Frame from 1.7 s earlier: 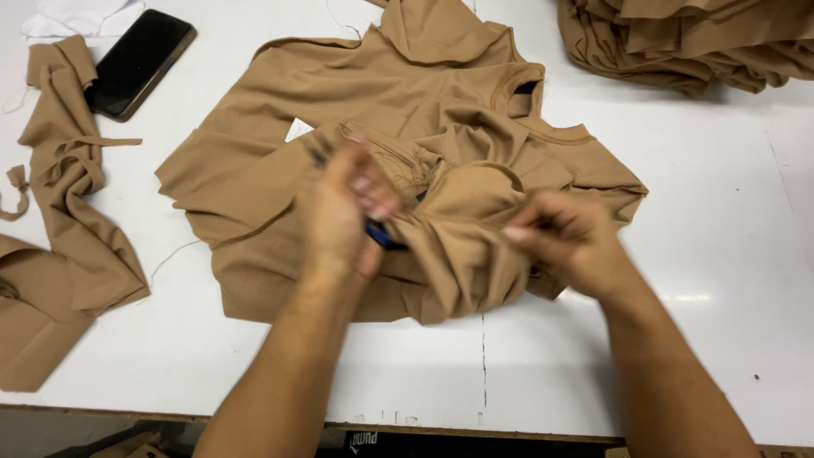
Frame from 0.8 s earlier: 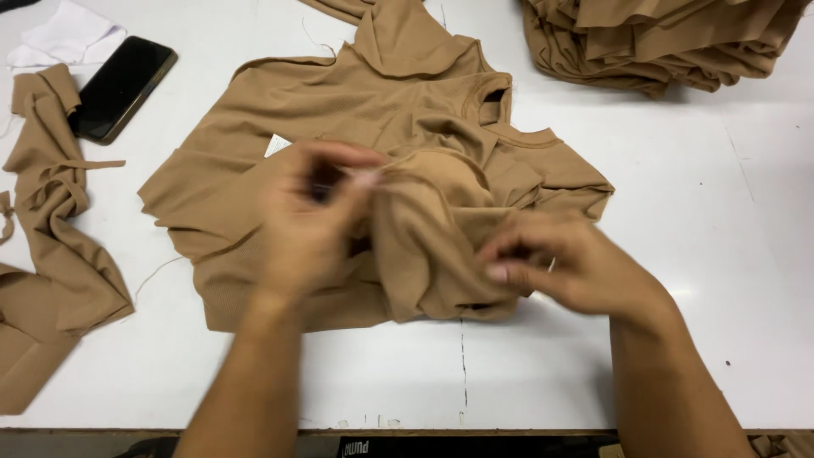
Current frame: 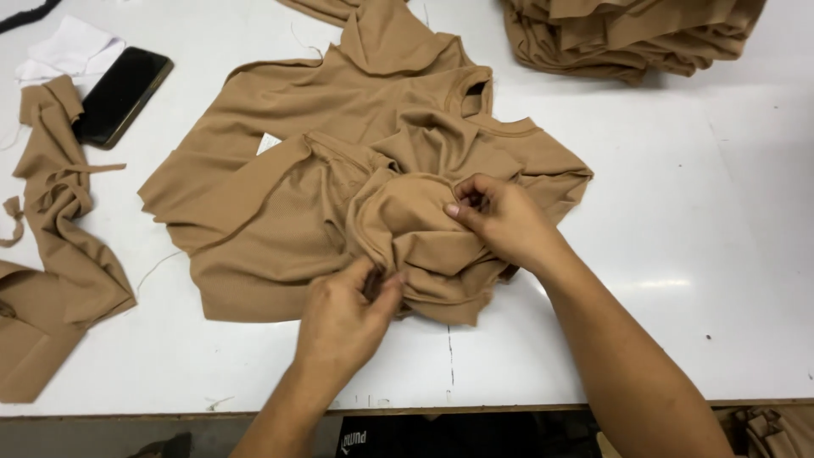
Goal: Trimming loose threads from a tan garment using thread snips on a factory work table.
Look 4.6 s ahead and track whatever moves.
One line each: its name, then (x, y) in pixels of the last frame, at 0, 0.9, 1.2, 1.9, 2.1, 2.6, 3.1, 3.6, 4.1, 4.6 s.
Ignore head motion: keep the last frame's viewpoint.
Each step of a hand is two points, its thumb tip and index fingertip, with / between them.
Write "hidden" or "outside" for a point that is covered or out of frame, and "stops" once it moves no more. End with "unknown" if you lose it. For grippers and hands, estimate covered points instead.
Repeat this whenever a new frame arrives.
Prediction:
thread snips with blue handle: (373, 282) (374, 180) (347, 169) (433, 212) (430, 213) (435, 209) (433, 210) (429, 204) (433, 211) (405, 207)
tan ribbed garment: (420, 235) (419, 229) (414, 222) (417, 210) (413, 212) (414, 215) (412, 215) (410, 214) (413, 214) (423, 213)
left hand: (401, 278)/(375, 298) (421, 182)/(401, 150) (376, 164)/(363, 149) (447, 214)/(436, 175) (448, 213)/(434, 173) (450, 215)/(435, 175) (447, 212)/(433, 175) (444, 210)/(428, 173) (455, 212)/(435, 170) (430, 207)/(411, 166)
right hand: (448, 209)/(455, 205) (478, 192)/(477, 192) (465, 193)/(469, 192) (465, 188)/(445, 184) (459, 196)/(444, 187) (461, 192)/(444, 189) (461, 194)/(445, 189) (456, 194)/(441, 190) (452, 205)/(446, 195) (440, 207)/(432, 196)

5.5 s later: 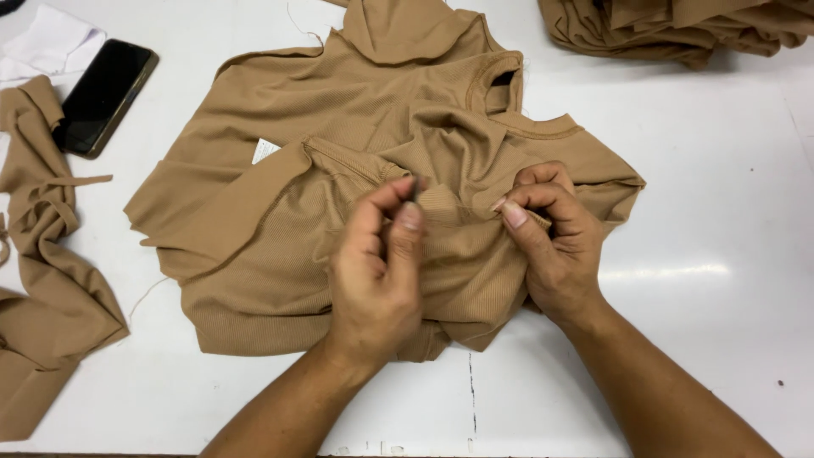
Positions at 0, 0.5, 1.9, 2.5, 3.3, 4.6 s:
thread snips with blue handle: (398, 216) (422, 250) (417, 244) (428, 254) (424, 257) (418, 331)
tan ribbed garment: (445, 252) (427, 255) (463, 260) (445, 257) (442, 260) (441, 265)
left hand: (414, 216)/(415, 185) (457, 245)/(450, 244) (454, 239)/(440, 248) (463, 247)/(456, 241) (465, 252)/(466, 271) (429, 321)/(448, 308)
right hand: (511, 209)/(504, 207) (495, 228)/(491, 230) (524, 205)/(522, 215) (484, 232)/(484, 237) (483, 264)/(467, 247) (477, 306)/(481, 320)

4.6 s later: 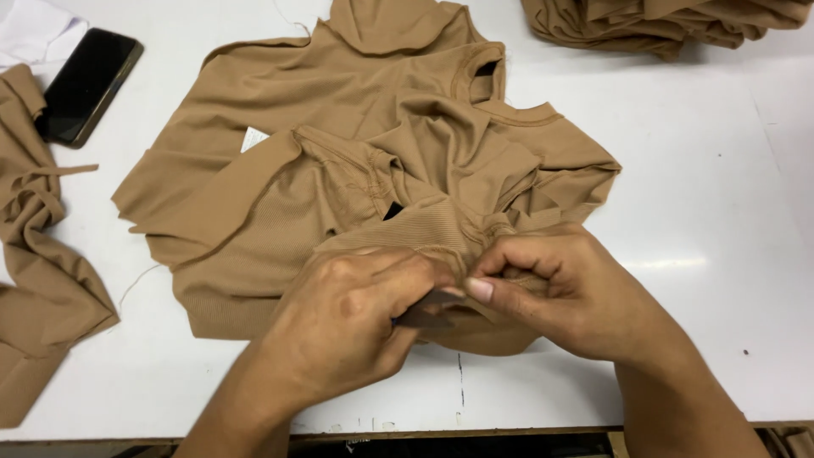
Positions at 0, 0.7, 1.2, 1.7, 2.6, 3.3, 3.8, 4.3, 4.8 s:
thread snips with blue handle: (417, 312) (403, 252) (434, 266) (371, 261) (373, 130) (246, 44) (450, 167) (405, 131) (431, 130)
tan ribbed garment: (439, 248) (476, 241) (475, 244) (462, 258) (456, 242) (444, 218) (460, 222) (462, 226) (463, 218)
left hand: (428, 302)/(446, 289) (479, 260)/(452, 209) (478, 252)/(471, 251) (425, 249)/(437, 264) (425, 87)/(431, 134) (289, 5)/(299, 39) (486, 187)/(480, 184) (451, 83)/(453, 118) (467, 135)/(455, 161)
right hand: (473, 287)/(477, 302) (580, 198)/(572, 207) (491, 294)/(484, 226) (472, 287)/(452, 268) (549, 204)/(500, 183) (516, 173)/(520, 166) (513, 180)/(499, 162) (498, 185)/(498, 174) (500, 199)/(570, 218)

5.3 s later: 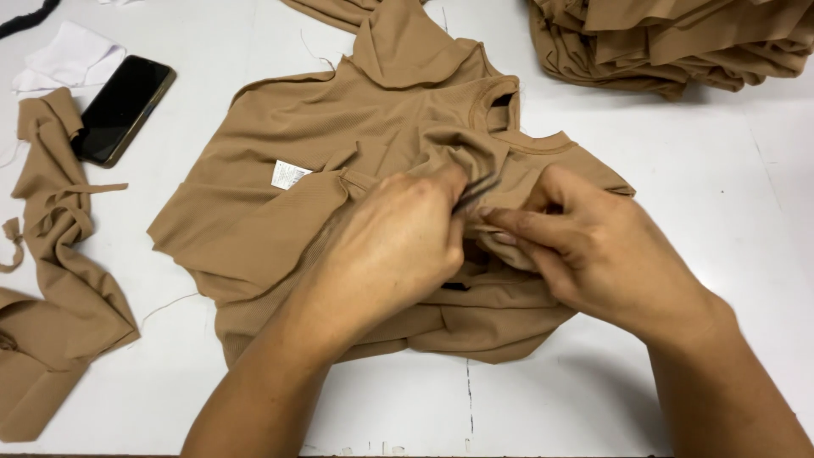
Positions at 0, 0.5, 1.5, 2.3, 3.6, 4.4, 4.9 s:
thread snips with blue handle: (466, 197) (470, 228) (350, 150) hidden (279, 297) (401, 224) (455, 239)
tan ribbed garment: (473, 261) (483, 269) (492, 253) (475, 319) (421, 316) (458, 279) (449, 277)
left hand: (446, 215)/(456, 208) (489, 262)/(459, 267) (389, 170)/(374, 170) outside (303, 290)/(276, 274) (445, 213)/(420, 192) (478, 238)/(461, 209)
right hand: (514, 240)/(489, 211) (503, 270)/(530, 282) (616, 210)/(608, 194) (597, 351)/(590, 304) (474, 285)/(474, 260) (494, 224)/(486, 212) (495, 223)/(480, 218)

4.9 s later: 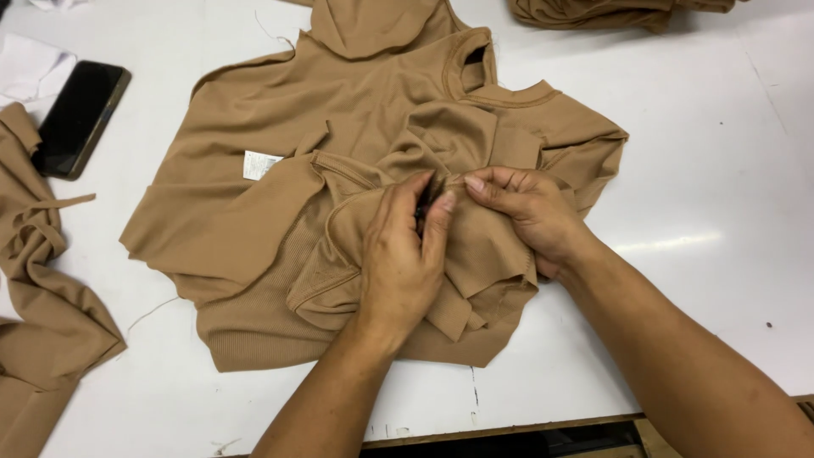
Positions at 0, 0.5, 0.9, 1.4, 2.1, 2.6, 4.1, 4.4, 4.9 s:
thread snips with blue handle: (425, 206) (457, 217) (458, 219) (458, 217) (452, 212) (442, 222) (411, 229) stops
left hand: (447, 201)/(429, 175) (477, 221)/(448, 180) (480, 222)/(448, 178) (478, 225)/(449, 181) (473, 219)/(444, 176) (471, 213)/(439, 172) (432, 205)/(436, 209) (427, 205)/(433, 219) (438, 211)/(444, 231)
right hand: (469, 186)/(454, 183) (480, 186)/(459, 184) (483, 187)/(463, 187) (483, 188)/(461, 188) (476, 198)/(459, 195) (471, 208)/(464, 203) (467, 236)/(453, 212) (457, 222)/(446, 221) (464, 216)/(461, 216)

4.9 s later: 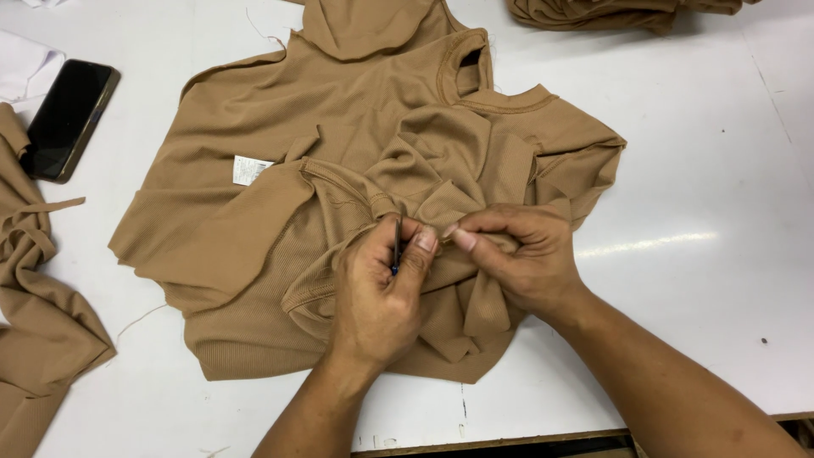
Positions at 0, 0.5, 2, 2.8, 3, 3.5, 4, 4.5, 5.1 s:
thread snips with blue handle: (396, 251) (388, 246) outside (319, 439) outside outside outside outside (364, 315)
tan ribbed garment: (432, 265) (432, 262) (408, 284) (370, 322) (364, 343) (337, 404) (371, 343) (398, 328) (432, 285)
left hand: (428, 231)/(435, 252) (413, 221)/(424, 241) (333, 440)/(352, 439) (315, 457)/outside (340, 453)/(318, 453) outside outside outside/(328, 439) (383, 300)/(384, 290)
right hand: (457, 234)/(453, 234) (483, 230)/(459, 199) (507, 280)/(447, 241) (401, 367)/(419, 350) (404, 387)/(359, 391) outside (430, 417)/(448, 392) (458, 276)/(469, 271) (435, 401)/(505, 349)

